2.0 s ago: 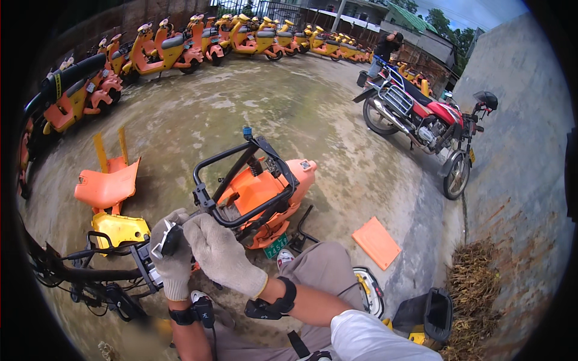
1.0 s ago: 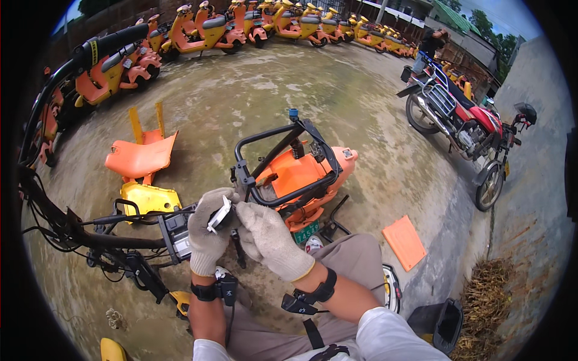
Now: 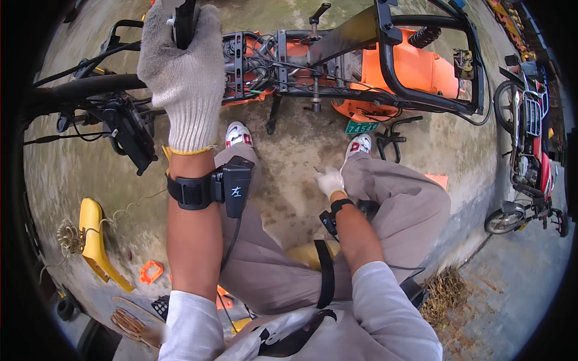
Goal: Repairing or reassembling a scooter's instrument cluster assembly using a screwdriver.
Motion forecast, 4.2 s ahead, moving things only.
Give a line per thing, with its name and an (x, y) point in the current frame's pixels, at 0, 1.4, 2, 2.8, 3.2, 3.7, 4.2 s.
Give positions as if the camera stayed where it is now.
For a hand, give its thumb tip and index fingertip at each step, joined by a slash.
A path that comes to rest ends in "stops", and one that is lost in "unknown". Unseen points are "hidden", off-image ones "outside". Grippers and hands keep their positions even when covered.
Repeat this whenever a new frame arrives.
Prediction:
black oval instrument cluster with metal bracket: (183, 20) (176, 11) outside outside (138, 8) (133, 35) (128, 44)
small metal screwdriver bit: (317, 170) hidden (349, 121) (354, 136) (314, 161) (270, 151) (256, 154)
left hand: (208, 10)/(182, 5) (212, 8)/outside (99, 23)/outside unknown
right hand: (317, 172)/(323, 169) (316, 154)/(316, 152) (373, 151)/(365, 127) (369, 143)/(365, 134) (313, 149)/(312, 146) (270, 154)/(271, 151) (262, 151)/(257, 150)

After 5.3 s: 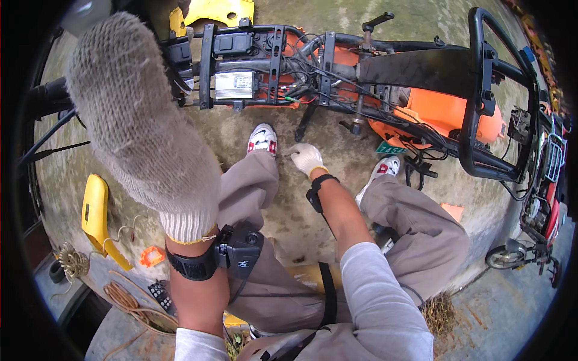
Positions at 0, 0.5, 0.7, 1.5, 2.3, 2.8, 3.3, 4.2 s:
black oval instrument cluster with metal bracket: (149, 41) (168, 22) (174, 10) hidden hidden hidden hidden hidden
small metal screwdriver bit: (287, 156) (300, 147) (314, 139) (373, 119) (193, 160) (226, 117) outside hidden
left hand: (102, 44)/(129, 5) (111, 38)/(141, 8) (85, 35)/outside unknown
right hand: (294, 154)/(289, 150) (309, 151)/(307, 145) (329, 148)/(324, 137) (441, 305)/(456, 124) (359, 302)/(420, 158) (379, 277)/(422, 132) unknown

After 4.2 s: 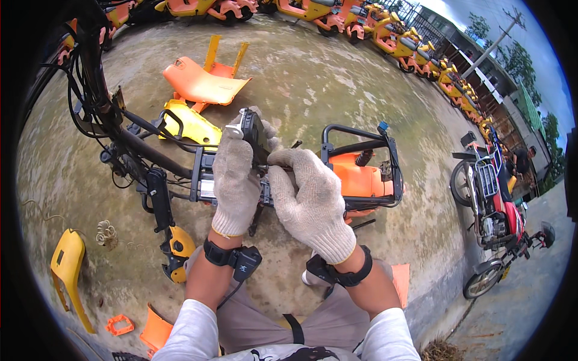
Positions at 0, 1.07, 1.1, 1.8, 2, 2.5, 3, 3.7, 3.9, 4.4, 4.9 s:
black oval instrument cluster with metal bracket: (254, 137) (256, 139) (259, 140) (271, 143) (281, 148) (275, 153) (287, 179) (229, 123) (211, 141) (207, 151) (214, 153)
small metal screwdriver bit: (263, 167) hidden hidden hidden (287, 170) (281, 173) (301, 183) (296, 250) (290, 264) (282, 266) (281, 267)
left hand: (240, 141)/(252, 114) (244, 143)/(260, 120) (247, 144)/(260, 120) (264, 153)/(274, 120) (268, 158)/(281, 125) (265, 167)/(271, 123) (288, 205)/(279, 136) (230, 136)/(222, 121) (221, 140)/(214, 128) (215, 149)/(206, 137) (221, 148)/(210, 136)
right hand: (276, 172)/(278, 162) (277, 175)/(281, 168) (278, 177)/(282, 167) (289, 179)/(294, 170) (291, 176)/(294, 174) (288, 182)/(294, 179) (299, 187)/(287, 218) (299, 255)/(299, 249) (293, 267)/(293, 263) (286, 265)/(286, 265) (286, 268)/(287, 268)

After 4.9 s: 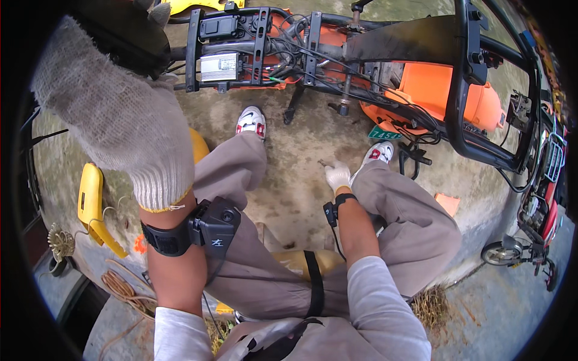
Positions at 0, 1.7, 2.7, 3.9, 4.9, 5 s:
black oval instrument cluster with metal bracket: (122, 34) hidden (72, 39) (81, 102) (104, 40) (114, 34)
small metal screwdriver bit: (322, 163) hidden (322, 137) hidden (275, 148) (287, 157)

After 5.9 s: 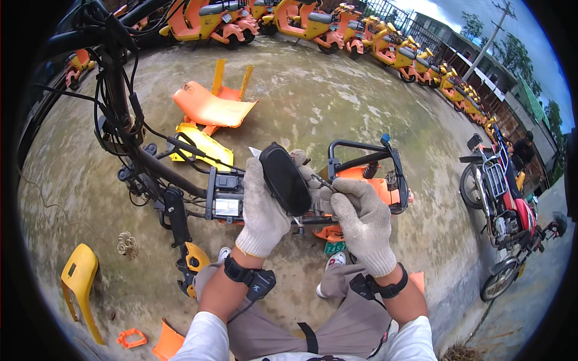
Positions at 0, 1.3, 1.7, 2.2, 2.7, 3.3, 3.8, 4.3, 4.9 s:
black oval instrument cluster with metal bracket: (285, 179) (290, 176) (284, 175) (290, 176) (298, 180) (299, 184) (295, 182) (298, 182) (290, 178)
small metal screwdriver bit: (323, 181) (296, 182) (293, 190) (293, 188) (307, 185) (298, 190) (297, 193) (296, 194) (317, 192)
left hand: (247, 160)/(288, 151) (248, 168)/(297, 149) (242, 176)/(284, 145) (249, 178)/(279, 148) (268, 186)/(293, 158) (265, 185)/(288, 157) (256, 182)/(283, 155) (256, 185)/(288, 158) (250, 174)/(288, 157)
right hand: (336, 200)/(335, 185) (305, 210)/(310, 189) (299, 217)/(307, 196) (302, 216)/(309, 198) (315, 214)/(321, 199) (304, 221)/(312, 206) (304, 224)/(311, 209) (306, 221)/(310, 206) (330, 213)/(336, 193)

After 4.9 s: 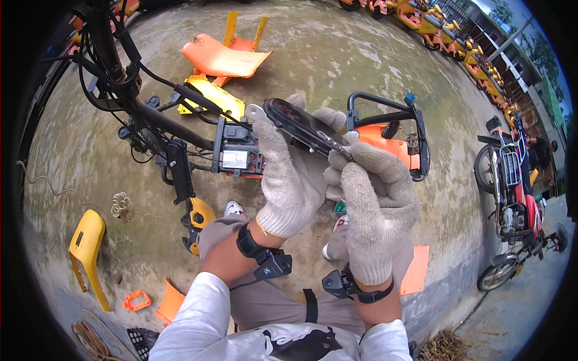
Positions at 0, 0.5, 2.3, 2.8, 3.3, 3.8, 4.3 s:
black oval instrument cluster with metal bracket: (303, 126) (249, 103) hidden hidden hidden (246, 107) (257, 123)
small metal screwdriver bit: (334, 145) (389, 221) hidden hidden hidden (329, 200) (319, 164)
left hand: (254, 120)/(302, 103) (193, 101)/(239, 82) unknown
right hand: (348, 172)/(357, 148) (392, 225)/(391, 220) (332, 241)/(333, 240) (331, 241)/(332, 240) (331, 239)/(333, 238) (340, 205)/(338, 199) (340, 178)/(336, 159)

